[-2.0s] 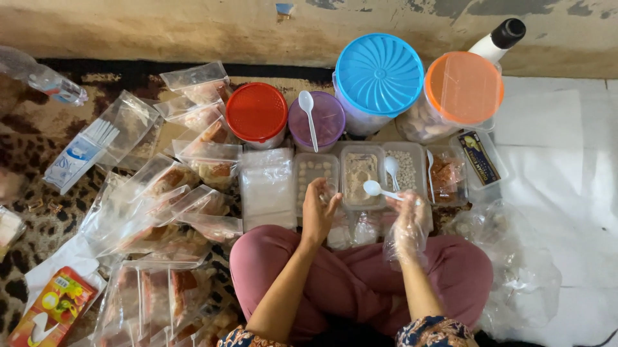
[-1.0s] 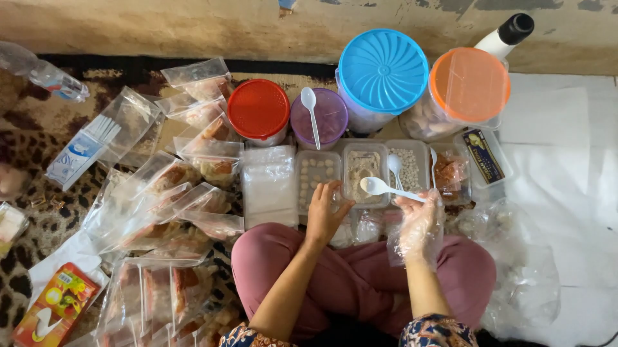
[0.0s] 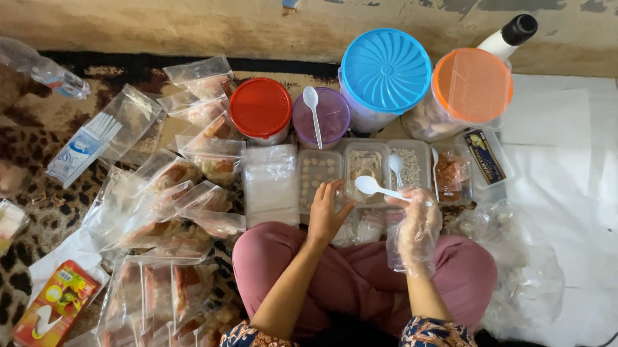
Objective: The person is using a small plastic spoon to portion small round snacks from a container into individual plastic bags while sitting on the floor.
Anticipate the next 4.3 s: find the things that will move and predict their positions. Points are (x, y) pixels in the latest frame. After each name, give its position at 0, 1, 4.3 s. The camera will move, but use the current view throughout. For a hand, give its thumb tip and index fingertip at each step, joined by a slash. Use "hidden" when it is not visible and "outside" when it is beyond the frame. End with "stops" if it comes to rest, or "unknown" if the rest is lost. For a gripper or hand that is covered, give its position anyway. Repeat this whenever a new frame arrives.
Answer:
white plastic spoon: (384, 191) (365, 192) (365, 192)
small clear zip bag: (342, 198) (334, 198) (312, 202)
left hand: (357, 205)/(343, 182) (350, 197)/(333, 181) (325, 201)/(308, 185)
right hand: (415, 196)/(401, 200) (383, 234)/(387, 213) outside

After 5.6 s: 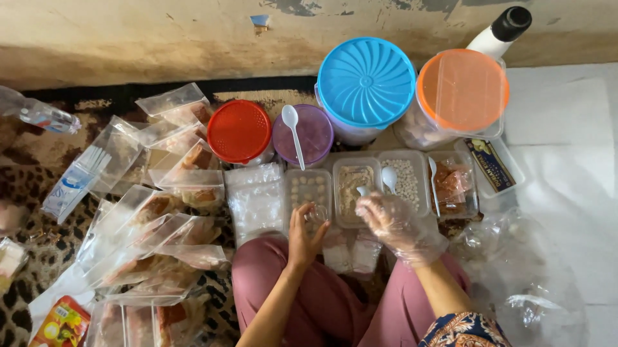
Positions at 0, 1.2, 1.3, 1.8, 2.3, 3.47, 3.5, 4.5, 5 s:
white plastic spoon: (363, 193) (385, 200) (380, 204) (350, 214) (386, 196) (353, 214) (349, 217) (356, 199) (356, 199)
small clear zip bag: (316, 218) (337, 214) (340, 215) (341, 215) (324, 216) (330, 219) (330, 219) (339, 219) (360, 217)
left hand: (330, 224)/(313, 204) (350, 220)/(332, 201) (353, 220)/(336, 201) (354, 219)/(338, 200) (337, 219)/(319, 200) (343, 225)/(325, 205) (343, 226)/(324, 205) (346, 215)/(340, 211) (358, 214)/(349, 197)
right hand: (365, 208)/(360, 202) (427, 190)/(413, 190) (421, 196)/(407, 195) (362, 230)/(358, 224) (409, 190)/(400, 191) (372, 215)/(366, 212) (363, 221)/(359, 217) (371, 227)/(367, 216) (369, 213)/(372, 197)

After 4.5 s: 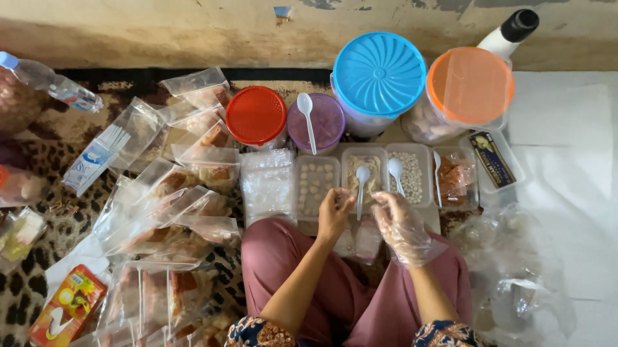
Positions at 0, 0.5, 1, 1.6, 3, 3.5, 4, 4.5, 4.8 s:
small clear zip bag: (346, 201) (366, 199) (364, 196) (371, 217) (370, 243) (370, 215) (370, 209) (368, 213) (368, 215)
left hand: (353, 198)/(347, 195) (365, 197)/(357, 180) (363, 198)/(355, 180) (366, 229)/(358, 201) (365, 232)/(365, 228) (359, 207)/(360, 202) (361, 203)/(361, 198) (356, 205)/(359, 202) (358, 207)/(361, 205)
right hand: (376, 208)/(374, 197) (375, 195)/(378, 182) (372, 201)/(376, 184) (379, 210)/(383, 208) (379, 230)/(389, 228) (377, 203)/(384, 183) (378, 203)/(386, 185) (372, 207)/(379, 189) (364, 202)/(365, 202)

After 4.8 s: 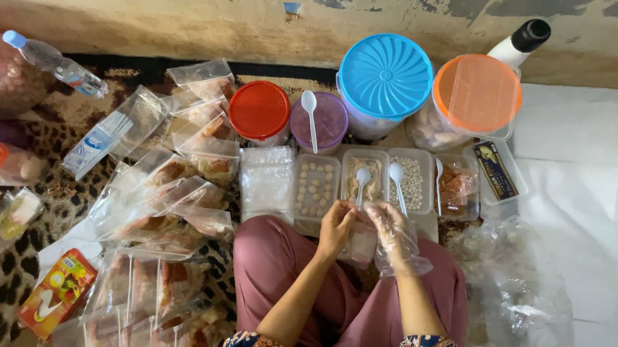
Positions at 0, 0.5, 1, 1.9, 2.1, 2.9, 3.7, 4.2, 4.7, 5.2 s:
white plastic spoon: (361, 189) (361, 189) (361, 189) (361, 189) (361, 187) (383, 184) (359, 193) (378, 184) (392, 187) (347, 197)
small clear zip bag: (363, 219) (360, 221) (353, 212) (321, 208) (307, 209) (326, 203) (343, 199) (324, 195) (331, 203) (341, 201)
left hand: (354, 211)/(357, 209) (359, 230)/(361, 222) (368, 223)/(347, 194) (332, 213)/(313, 195) (317, 214)/(300, 199) (336, 208)/(323, 190) (356, 204)/(341, 184) (335, 202)/(319, 183) (343, 208)/(331, 188) (352, 206)/(338, 185)
right hand: (360, 205)/(362, 205) (364, 203)/(365, 203) (362, 217)/(365, 213) (364, 214)/(360, 202) (357, 211)/(355, 207) (409, 184)/(401, 180) (376, 197)/(373, 192) (393, 183)/(388, 179) (422, 182)/(412, 185) (362, 210)/(355, 204)

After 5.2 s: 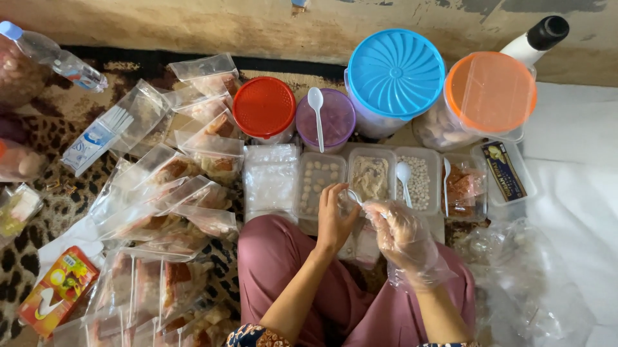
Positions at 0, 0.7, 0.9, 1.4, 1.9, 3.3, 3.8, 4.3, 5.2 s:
white plastic spoon: (356, 199) (370, 195) stops
small clear zip bag: (349, 202) (347, 208) (357, 209) (374, 214) (370, 207) (367, 267) (367, 269) (367, 265) (363, 262)
left hand: (360, 208)/(346, 186) (354, 203)/(350, 202) (359, 204)/(357, 205) (367, 205)/(365, 207) (366, 203)/(365, 203) (360, 275)/(367, 261) (371, 292)/(370, 286) (366, 277)/(371, 268) (356, 255)/(357, 254)
right hand: (373, 213)/(366, 207) (389, 232)/(378, 215) (383, 214)/(391, 214) (380, 202)/(389, 203) (373, 206)/(370, 197) (377, 253)/(375, 253) (383, 259)/(381, 258) (377, 258)/(375, 259) (365, 261)/(363, 258)

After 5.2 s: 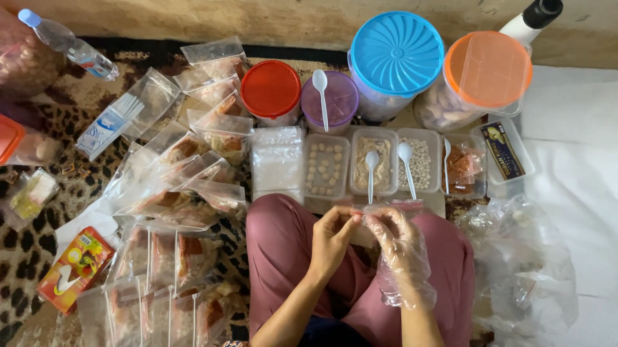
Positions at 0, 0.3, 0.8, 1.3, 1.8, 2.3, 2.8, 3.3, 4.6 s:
small clear zip bag: (365, 222) (366, 224) (367, 224) (368, 224) (367, 223) (366, 225) (362, 213) (358, 211) (321, 183)
clear rectangular plastic lid: (494, 75) (494, 75) (494, 75) (494, 75) (494, 75) (494, 75) (494, 75) (494, 75) (474, 99)
left hand: (358, 216)/(360, 217) (361, 218)/(361, 217) (362, 217)/(360, 220) (362, 218)/(362, 220) (359, 217)/(361, 219) (359, 219)/(358, 223) (363, 227)/(357, 229) (355, 226)/(354, 225) (323, 198)/(325, 198)
right hand: (367, 219)/(365, 218) (367, 220)/(368, 225) (374, 220)/(375, 225) (374, 222)/(370, 225) (371, 220)/(371, 224) (371, 220)/(373, 225) (366, 221)/(365, 214) (361, 230)/(366, 226) (486, 141)/(505, 132)

